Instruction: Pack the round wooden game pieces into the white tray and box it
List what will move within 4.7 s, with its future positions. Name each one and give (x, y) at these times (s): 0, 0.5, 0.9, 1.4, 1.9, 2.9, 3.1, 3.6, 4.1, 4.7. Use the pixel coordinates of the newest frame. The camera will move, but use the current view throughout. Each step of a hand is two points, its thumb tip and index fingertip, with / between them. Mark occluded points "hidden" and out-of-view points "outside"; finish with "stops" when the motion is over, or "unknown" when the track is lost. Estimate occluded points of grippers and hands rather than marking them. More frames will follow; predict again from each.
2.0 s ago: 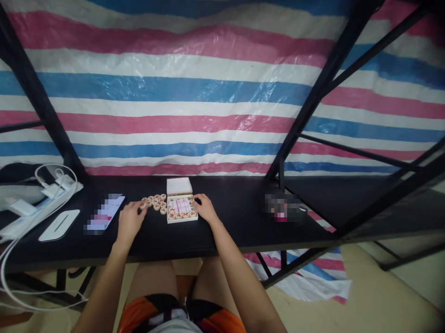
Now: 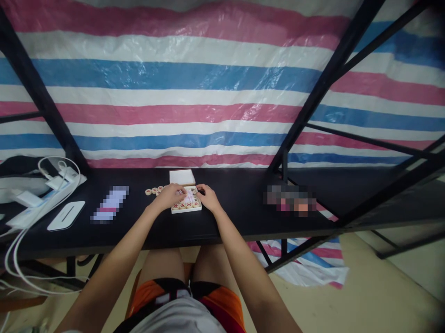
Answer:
round wooden game piece: (148, 191) (148, 191) (148, 194) (183, 193) hidden hidden hidden hidden hidden hidden
round wooden game piece: (154, 191) (154, 191) (154, 191) (154, 191) (156, 190) (158, 189) (174, 190) hidden hidden hidden
round wooden game piece: (158, 194) (158, 194) (158, 194) hidden hidden hidden hidden hidden (155, 197) (180, 193)
left hand: (184, 196)/(184, 197) (188, 199)/(189, 201) (149, 193)/(151, 194) (184, 195)/(185, 195) (174, 189)/(178, 189) (162, 191)/(162, 189) (177, 193)/(178, 194) (160, 193)/(162, 192) (156, 201)/(156, 201) (183, 194)/(184, 197)

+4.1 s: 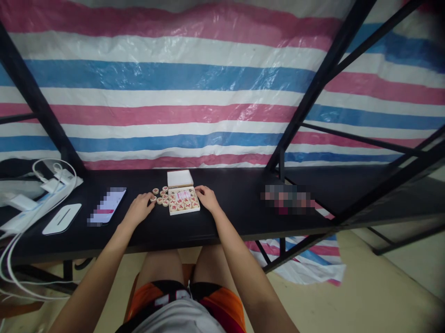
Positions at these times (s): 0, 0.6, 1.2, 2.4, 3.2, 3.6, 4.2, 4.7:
round wooden game piece: (153, 198) (178, 192) hidden hidden hidden hidden hidden hidden
round wooden game piece: (160, 201) (160, 201) (160, 201) hidden (157, 196) (188, 188) hidden hidden
left hand: (154, 201)/(155, 201) (181, 193)/(182, 197) (153, 193)/(156, 190) (172, 190)/(175, 190) (159, 197)/(157, 198) (190, 191)/(190, 193) (162, 191)/(164, 192) (163, 194)/(163, 193)

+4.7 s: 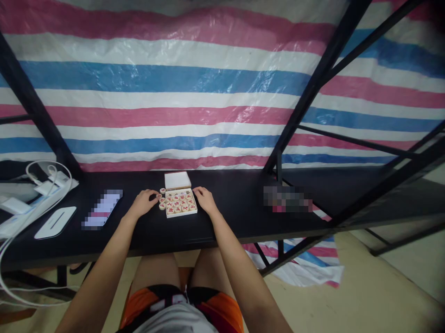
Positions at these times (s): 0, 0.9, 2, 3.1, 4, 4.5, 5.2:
round wooden game piece: (162, 200) (162, 200) (162, 200) (164, 197) (164, 194) (153, 198) (177, 193)
left hand: (160, 196)/(160, 195) (170, 194)/(172, 195) (160, 194)/(165, 192) (169, 196)/(171, 195) (166, 193)/(170, 192) (155, 201)/(157, 199) (180, 194)/(183, 195)

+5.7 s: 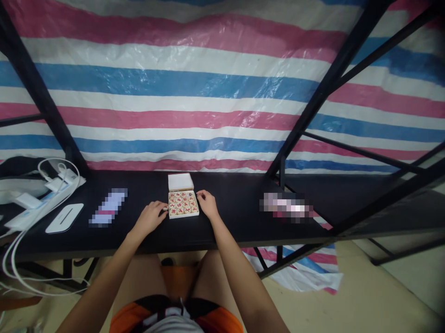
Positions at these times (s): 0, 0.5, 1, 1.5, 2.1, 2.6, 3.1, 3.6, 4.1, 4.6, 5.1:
yellow printed box lid with white inside: (181, 181) (181, 181) (181, 181) (181, 181) (182, 180) (183, 188) (184, 204) (185, 195) (183, 186) stops
round wooden game piece: (165, 208) (178, 189) (191, 193) hidden hidden hidden hidden hidden hidden hidden hidden
left hand: (166, 212)/(168, 209) (179, 193)/(181, 191) (190, 194)/(192, 195) (170, 186)/(170, 184) (172, 187)/(174, 188) (167, 190)/(174, 189) (177, 199)/(175, 188) (180, 197)/(179, 191) (173, 191)/(173, 186) (174, 190)/(171, 186) (170, 188)/(169, 184)
right hand: (200, 196)/(196, 195) (199, 196)/(196, 195) (200, 195)/(196, 195) (196, 196)/(192, 196) (196, 187)/(199, 180) (199, 189)/(191, 188) (187, 194)/(187, 193) (192, 189)/(192, 187) (197, 187)/(196, 188) (193, 189)/(192, 194) (193, 188)/(193, 184)

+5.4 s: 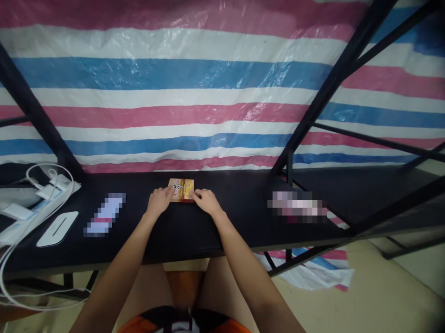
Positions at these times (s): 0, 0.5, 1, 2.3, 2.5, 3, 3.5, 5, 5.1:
yellow printed box lid with white inside: (181, 191) (183, 195) (183, 191) (185, 188) (186, 188) (189, 196) hidden hidden hidden
right hand: (190, 194)/(191, 198) (190, 196)/(193, 194) (189, 195)/(192, 190) (194, 191)/(195, 188) (194, 192)/(195, 188) (198, 193)/(198, 187) (198, 188)/(200, 178) (197, 189)/(198, 183) (197, 188)/(199, 182)

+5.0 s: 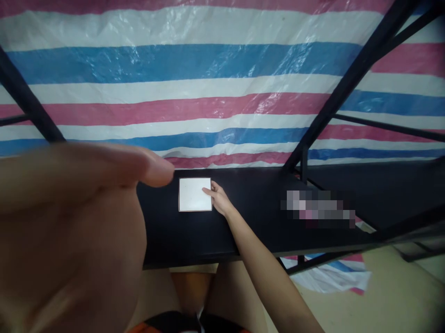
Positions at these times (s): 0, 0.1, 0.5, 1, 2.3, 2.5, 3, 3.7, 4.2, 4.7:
yellow printed box lid with white inside: hidden hidden (192, 176) (189, 184) (192, 201) (194, 190) (193, 192) stops
right hand: (203, 189)/(204, 182) (204, 189)/(205, 182) (200, 190)/(204, 181) (202, 192)/(195, 189) (200, 193)/(199, 191) (202, 188)/(203, 185) (197, 190)/(204, 193) stops

